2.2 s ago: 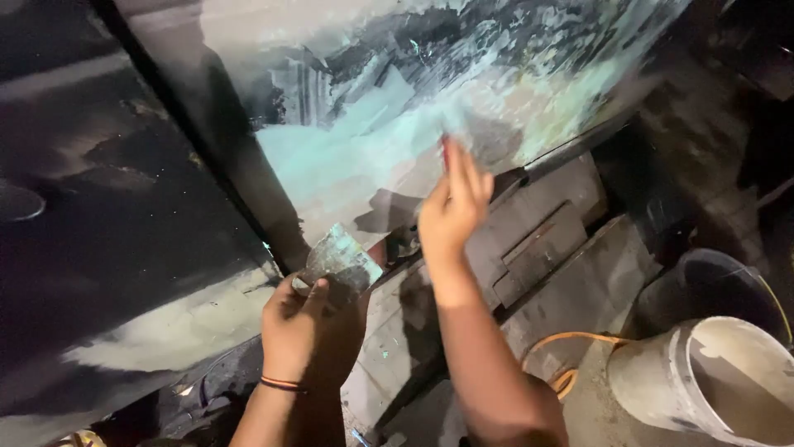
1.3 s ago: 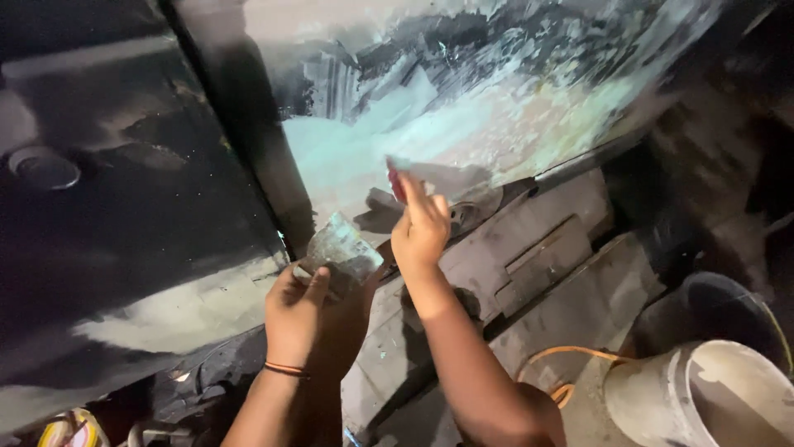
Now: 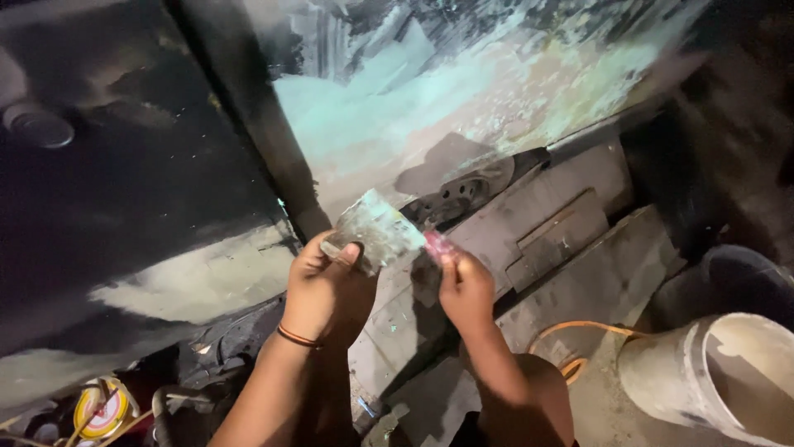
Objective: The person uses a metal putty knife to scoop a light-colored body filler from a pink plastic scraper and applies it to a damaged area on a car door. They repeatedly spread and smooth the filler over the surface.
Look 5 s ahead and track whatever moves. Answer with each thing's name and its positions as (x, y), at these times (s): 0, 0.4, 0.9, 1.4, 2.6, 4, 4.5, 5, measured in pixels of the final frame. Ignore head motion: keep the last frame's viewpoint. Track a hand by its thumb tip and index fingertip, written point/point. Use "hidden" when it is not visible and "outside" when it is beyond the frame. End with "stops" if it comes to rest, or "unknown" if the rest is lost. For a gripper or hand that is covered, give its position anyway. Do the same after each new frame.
metal putty knife: (373, 233) (377, 239) (387, 238) (393, 250) (376, 234) (384, 247) (368, 230) (377, 239)
pink plastic scraper: (438, 247) (450, 242) (447, 254) (445, 247) (418, 273) (481, 239) (427, 261) (446, 235)
left hand: (354, 247)/(354, 238) (359, 255)/(354, 241) (372, 260)/(367, 248) (377, 264)/(375, 252) (363, 256)/(360, 245) (367, 257)/(365, 251) (356, 245)/(352, 255) (357, 250)/(355, 254)
right hand: (448, 260)/(446, 258) (464, 255)/(473, 240) (462, 267)/(470, 253) (458, 253)/(457, 245) (415, 268)/(414, 250) (494, 253)/(512, 243) (443, 288)/(426, 254) (464, 263)/(458, 232)

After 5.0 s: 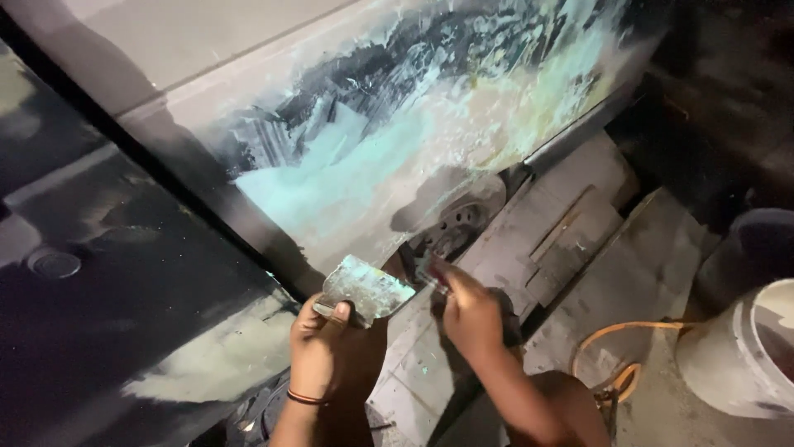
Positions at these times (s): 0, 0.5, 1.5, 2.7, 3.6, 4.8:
pink plastic scraper: (433, 271) (437, 279) (426, 281) (435, 278) (441, 284) (430, 292)
left hand: (347, 305)/(346, 309) (350, 308)/(346, 296) (345, 305)/(341, 301) (354, 306)/(352, 302) (358, 303)/(356, 298) (370, 309)/(367, 302)
right hand: (457, 294)/(443, 266) (452, 285)/(459, 278) (448, 298)/(446, 296) (435, 291)/(443, 303) (453, 303)/(463, 293) (444, 292)/(441, 279)

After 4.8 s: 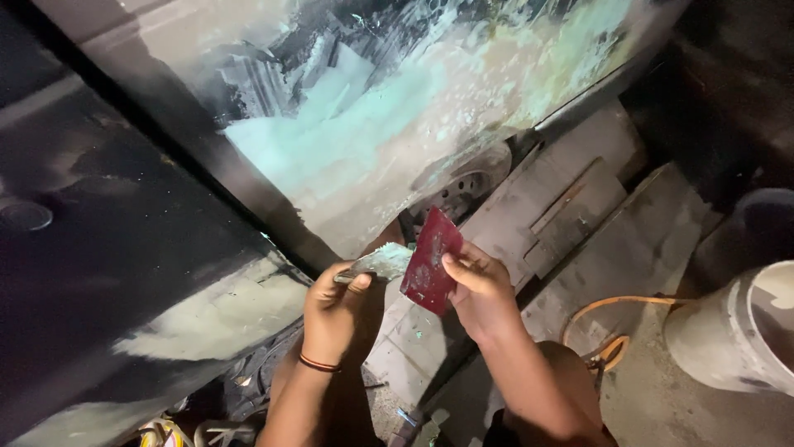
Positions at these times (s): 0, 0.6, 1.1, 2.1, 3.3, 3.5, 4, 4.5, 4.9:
metal putty knife: (377, 263) (391, 287) (391, 276) (362, 253) (377, 250) (374, 251) (374, 253) (389, 257) (370, 244)
pink plastic scraper: (432, 261) (465, 297) (463, 286) (475, 239) (437, 265) (429, 264) (477, 248) (445, 252) (433, 271)
left hand: (369, 276)/(367, 269) (371, 291)/(367, 282) (369, 285)/(369, 276) (342, 267)/(339, 268) (358, 268)/(357, 266) (358, 273)/(354, 269) (361, 274)/(354, 265) (380, 282)/(372, 270) (356, 270)/(355, 265)
right hand: (447, 262)/(444, 248) (460, 270)/(458, 252) (462, 263)/(455, 243) (497, 249)/(503, 232) (464, 282)/(467, 283) (442, 276)/(434, 276) (495, 251)/(512, 240) (472, 261)/(478, 258) (445, 297)/(440, 283)

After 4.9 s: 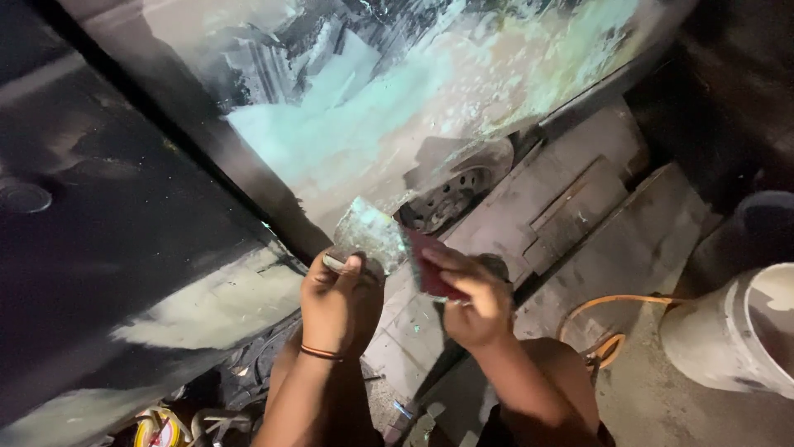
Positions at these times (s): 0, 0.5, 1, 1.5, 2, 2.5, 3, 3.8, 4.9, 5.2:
metal putty knife: (368, 236) (369, 241) (375, 252) (405, 298) (413, 297) (404, 280) (386, 262) (360, 269) (383, 272) (368, 248)
pink plastic scraper: (432, 264) (431, 265) (487, 225) (471, 247) (451, 256) (452, 259) (441, 270) (472, 291) (462, 294) (487, 229)
left hand: (355, 262)/(353, 257) (363, 260)/(358, 255) (356, 267)/(347, 259) (392, 298)/(387, 296) (399, 296)/(399, 294) (387, 284)/(383, 278) (368, 274)/(361, 268) (344, 272)/(331, 264) (360, 279)/(353, 269) (344, 262)/(343, 259)
right hand: (444, 291)/(439, 277) (448, 282)/(432, 276) (500, 238)/(510, 239) (472, 240)/(472, 238) (451, 251)/(440, 226) (453, 249)/(449, 223) (444, 255)/(439, 232) (468, 275)/(448, 239) (456, 275)/(435, 265) (511, 243)/(531, 227)

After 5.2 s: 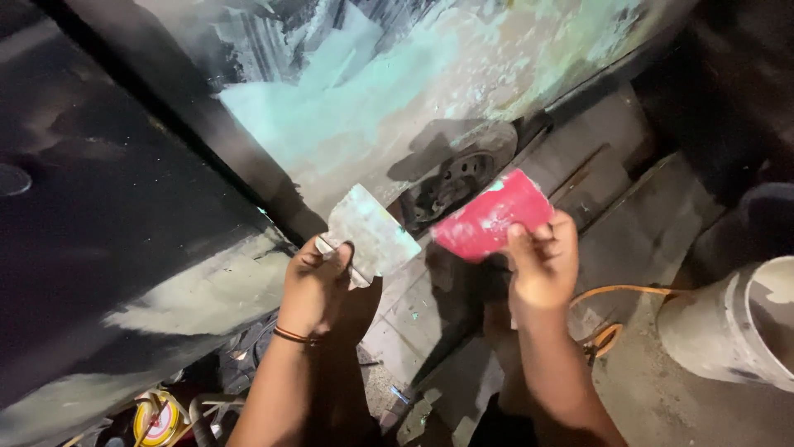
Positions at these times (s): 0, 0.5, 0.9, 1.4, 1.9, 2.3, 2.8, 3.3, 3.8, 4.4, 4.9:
metal putty knife: (368, 235) (371, 234) (363, 235) (368, 233) (389, 236) (369, 228) (369, 235) (391, 242) (369, 235) (376, 236) (376, 228)
pink plastic scraper: (491, 217) (424, 244) (427, 246) (453, 232) (446, 234) (433, 247) (484, 225) (448, 235) (430, 238) (457, 232) (452, 244)
left hand: (344, 250)/(343, 246) (350, 249)/(350, 244) (343, 250)/(344, 248) (352, 250)/(348, 245) (380, 262)/(376, 252) (354, 247)/(354, 244) (350, 253)/(344, 247) (382, 264)/(376, 254) (356, 255)/(353, 249) (368, 259)/(360, 251) (358, 250)/(356, 246)
right hand: (516, 232)/(537, 216) (444, 255)/(428, 243) (444, 244)/(430, 235) (480, 240)/(488, 226) (472, 243)/(479, 229) (451, 269)/(438, 255) (509, 243)/(514, 234) (475, 247)/(480, 231) (446, 277)/(429, 247) (485, 242)/(488, 232) (470, 267)/(473, 261)

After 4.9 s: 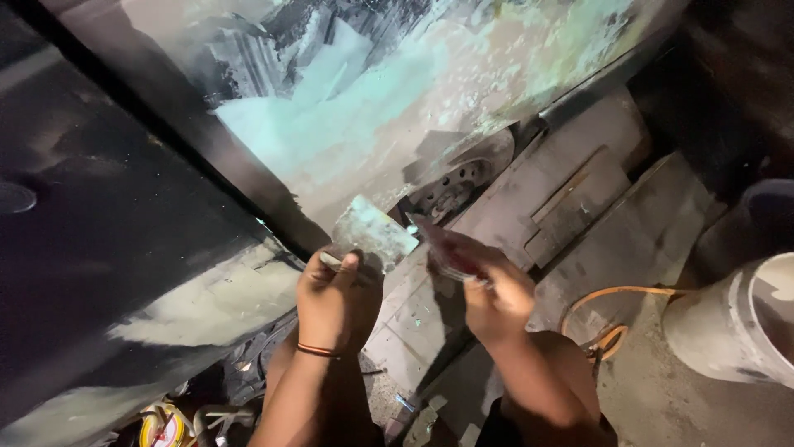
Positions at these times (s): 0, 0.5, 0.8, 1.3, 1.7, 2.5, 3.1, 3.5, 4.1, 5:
metal putty knife: (371, 236) (359, 240) (366, 244) (377, 242) (357, 236) (353, 233) (341, 231) (334, 231) (332, 229) (320, 232)
pink plastic scraper: (445, 250) (468, 231) (451, 238) (448, 243) (452, 233) (342, 77) (390, 61) (362, 138) (390, 110) (403, 103)
left hand: (354, 258)/(352, 254) (340, 255)/(337, 251) (356, 263)/(349, 256) (361, 265)/(356, 261) (340, 258)/(340, 266) (341, 254)/(342, 260) (326, 250)/(322, 246) (320, 250)/(321, 255) (318, 249)/(318, 252) (306, 252)/(305, 251)
right hand: (464, 272)/(466, 266) (479, 249)/(477, 250) (475, 246)/(478, 241) (475, 251)/(476, 229) (470, 236)/(465, 220) (353, 109)/(350, 75) (388, 95)/(395, 74) (364, 147)/(375, 174) (389, 123)/(383, 129) (411, 115)/(412, 139)

